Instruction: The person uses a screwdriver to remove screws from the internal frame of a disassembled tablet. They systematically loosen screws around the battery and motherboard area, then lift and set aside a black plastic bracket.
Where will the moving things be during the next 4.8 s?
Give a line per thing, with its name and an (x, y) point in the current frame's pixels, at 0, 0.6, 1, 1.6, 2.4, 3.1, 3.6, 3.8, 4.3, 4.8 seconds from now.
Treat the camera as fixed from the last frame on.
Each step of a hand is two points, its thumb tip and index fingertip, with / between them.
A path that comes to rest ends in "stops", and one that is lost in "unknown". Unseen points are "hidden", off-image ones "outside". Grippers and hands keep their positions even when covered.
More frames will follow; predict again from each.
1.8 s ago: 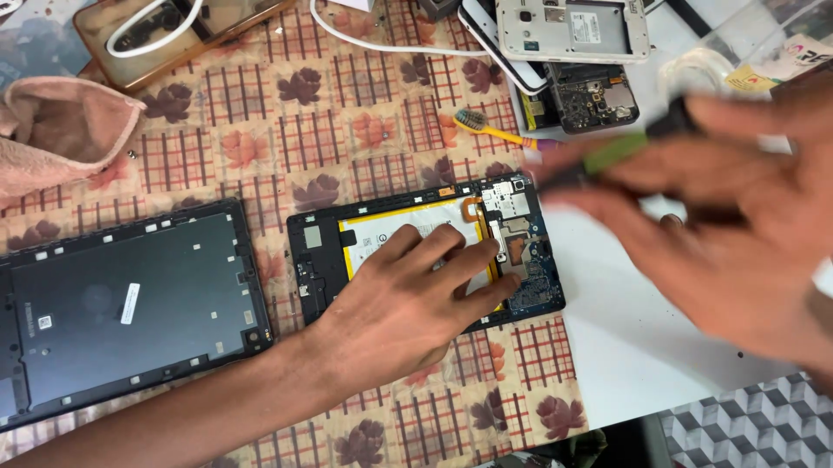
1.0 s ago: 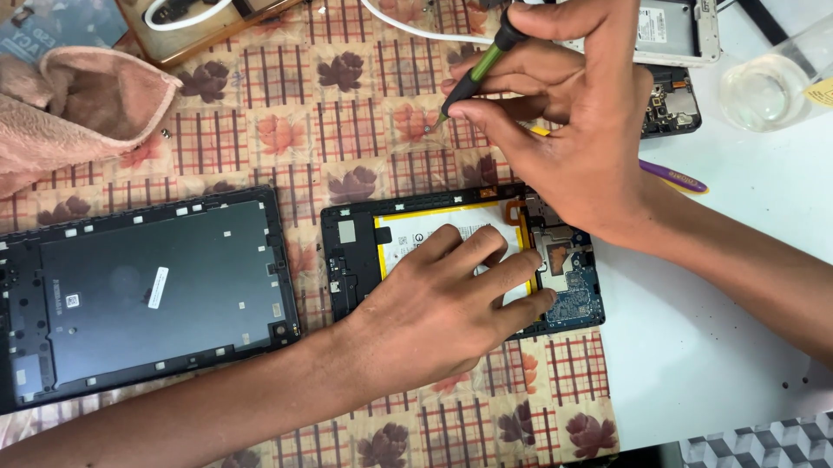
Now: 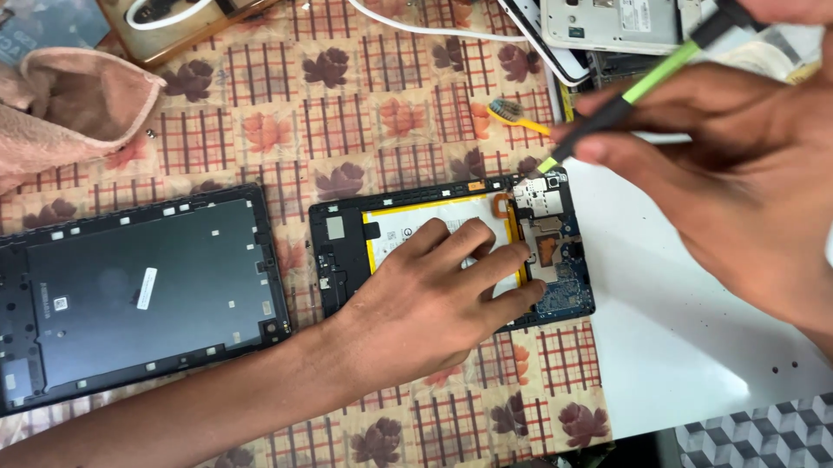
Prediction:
green and black screwdriver: (635, 94) (663, 232) (656, 233) (651, 229) (657, 234) (663, 235) (666, 238) (664, 241) (653, 252) (647, 257)
left hand: (460, 324)/(527, 289) (449, 339)/(520, 291) (448, 340)/(520, 292) (448, 341)/(521, 291) (475, 309)/(522, 286) (477, 311)/(524, 283) (482, 312)/(525, 286) (484, 317)/(524, 289) (539, 363)/(546, 327) (533, 350)/(535, 336)
right hand: (593, 144)/(647, 48) (662, 257)/(711, 166) (659, 255)/(697, 175) (653, 248)/(697, 177) (655, 261)/(700, 175) (656, 266)/(705, 175) (661, 267)/(709, 179) (659, 271)/(713, 182) (648, 281)/(696, 192) (638, 285)/(691, 202)

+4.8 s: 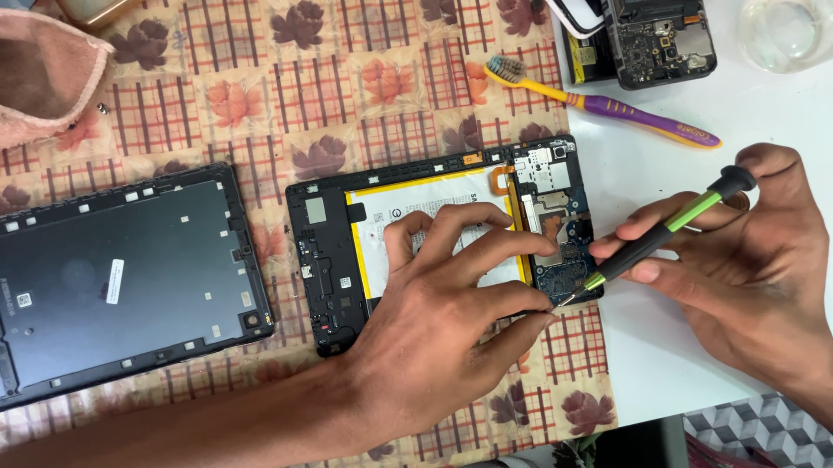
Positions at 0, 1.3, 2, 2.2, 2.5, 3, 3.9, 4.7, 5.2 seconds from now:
green and black screwdriver: (661, 233) (705, 281) (704, 286) (702, 285) (721, 271) (727, 260) (723, 288) (702, 311) (690, 334)
left hand: (535, 335)/(537, 321) (521, 326)/(544, 314) (525, 325)/(544, 312) (525, 326)/(544, 295) (524, 325)/(548, 280) (524, 320)/(547, 278) (520, 319)/(545, 275) (513, 350)/(531, 327) (508, 347)/(531, 326)
right hand: (650, 263)/(715, 171) (666, 302)/(667, 271) (666, 304)/(668, 267) (663, 303)/(668, 267) (676, 291)/(680, 249) (675, 286)/(682, 250) (689, 309)/(690, 255) (719, 339)/(678, 296) (732, 352)/(666, 308)

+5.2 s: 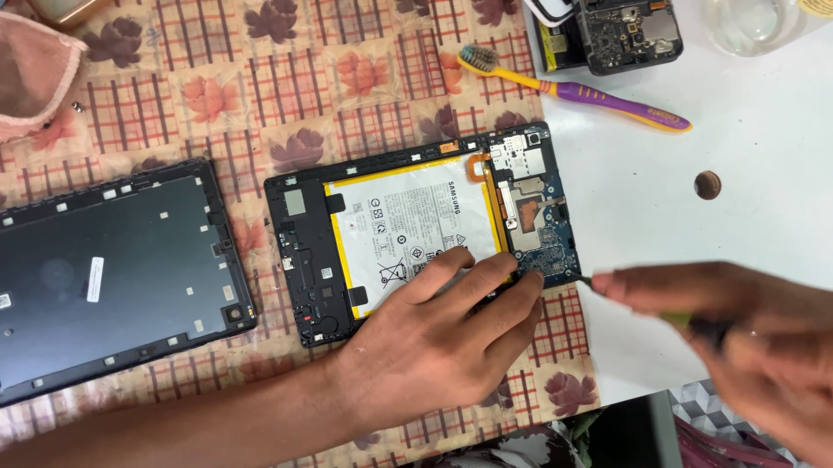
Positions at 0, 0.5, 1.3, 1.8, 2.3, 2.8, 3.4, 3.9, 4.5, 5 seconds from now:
green and black screwdriver: (670, 315) (675, 264) (665, 283) (678, 249) (686, 258) (585, 229) (416, 117) (666, 102) (613, 115) (635, 120)
opened tablet with exposed battery: (422, 233) (422, 233) (422, 233) (424, 230) (427, 232) (449, 252) (453, 239) (450, 224) (434, 205) (420, 202)
left hand: (493, 334)/(515, 312) (502, 330)/(527, 300) (498, 331)/(525, 302) (456, 328)/(435, 148) (468, 327)/(434, 154) (510, 373)/(479, 247) (511, 370)/(519, 338) (493, 324)/(473, 160) (474, 294)/(426, 132) (468, 295)/(473, 174)
right hand: (709, 329)/(647, 291) (683, 270)/(659, 250) (672, 258)/(610, 282) (644, 278)/(647, 238) (656, 283)/(706, 239) (590, 263)/(581, 151) (425, 159)/(392, 125) (671, 95)/(644, 86) (610, 141)/(722, 25) (615, 144)/(741, 83)

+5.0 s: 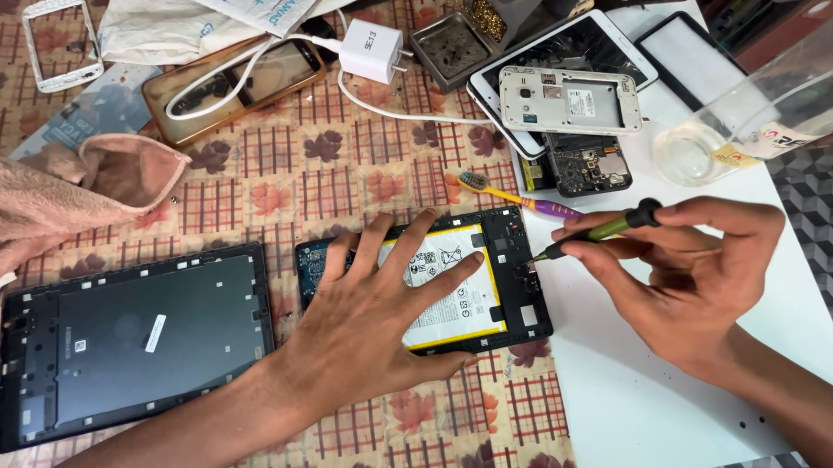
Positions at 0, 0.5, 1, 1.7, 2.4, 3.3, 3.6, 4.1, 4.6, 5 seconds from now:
green and black screwdriver: (596, 233) (590, 232) (575, 236) (579, 237) (559, 236) (567, 236) (566, 233) (569, 241) (568, 243) (578, 228)
right hand: (584, 249)/(669, 214) (586, 246)/(665, 211) (569, 250)/(635, 199) (566, 258)/(617, 199) (560, 251)/(608, 192) (578, 273)/(619, 222) (568, 267)/(610, 210) (565, 271)/(617, 212) (553, 286)/(616, 214) (569, 267)/(619, 200)

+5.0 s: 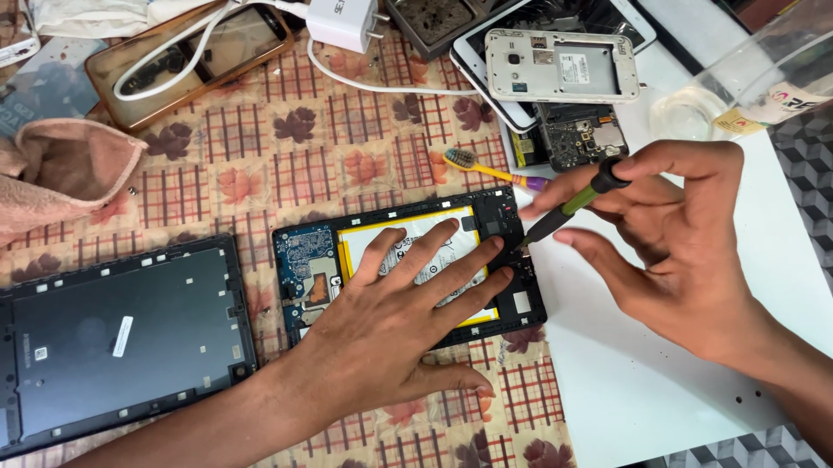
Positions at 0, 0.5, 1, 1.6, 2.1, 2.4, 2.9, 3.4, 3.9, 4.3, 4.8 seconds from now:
green and black screwdriver: (573, 205) (575, 207) (569, 209) (577, 240) (576, 245) (560, 265) (554, 267) (568, 301) (559, 294) (563, 300) (548, 298)
left hand: (483, 396)/(500, 282) (480, 373)/(494, 278) (479, 367)/(490, 278) (479, 331)/(478, 276) (427, 287)/(441, 275) (425, 289)/(439, 265) (455, 317)/(475, 276) (441, 305)/(441, 285) (465, 404)/(481, 338) (466, 387)/(487, 315) (465, 394)/(490, 323)
right hand: (563, 247)/(617, 174) (574, 240)/(637, 177) (568, 240)/(630, 176) (566, 270)/(648, 196) (564, 285)/(629, 192) (556, 307)/(599, 223) (554, 308)/(596, 228) (577, 326)/(609, 279) (549, 332)/(581, 258) (559, 331)/(606, 266) (552, 335)/(570, 275)

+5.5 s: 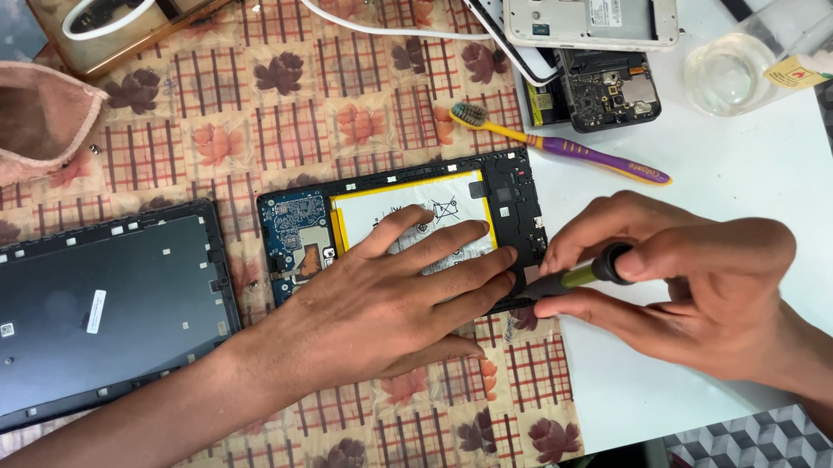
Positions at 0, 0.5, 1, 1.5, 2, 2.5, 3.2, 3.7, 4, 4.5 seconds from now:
green and black screwdriver: (573, 277) (569, 268) (581, 232) (587, 214) (614, 184) (623, 228) (605, 226) (593, 287) (625, 263) (625, 266)
left hand: (468, 368)/(498, 294) (467, 369)/(498, 289) (465, 327)/(474, 267) (455, 274)/(455, 261) (429, 245)/(452, 224) (422, 253)/(459, 241) (434, 332)/(467, 305) (440, 327)/(477, 302) (413, 379)/(515, 325) (418, 376)/(518, 322)
right hand: (558, 323)/(590, 247) (580, 300)/(625, 237) (576, 262)/(663, 186) (575, 234)/(688, 157) (596, 207)/(706, 104) (603, 242)/(681, 150) (586, 247)/(669, 168) (610, 310)/(604, 273) (623, 264)/(647, 204) (621, 287)/(664, 222)

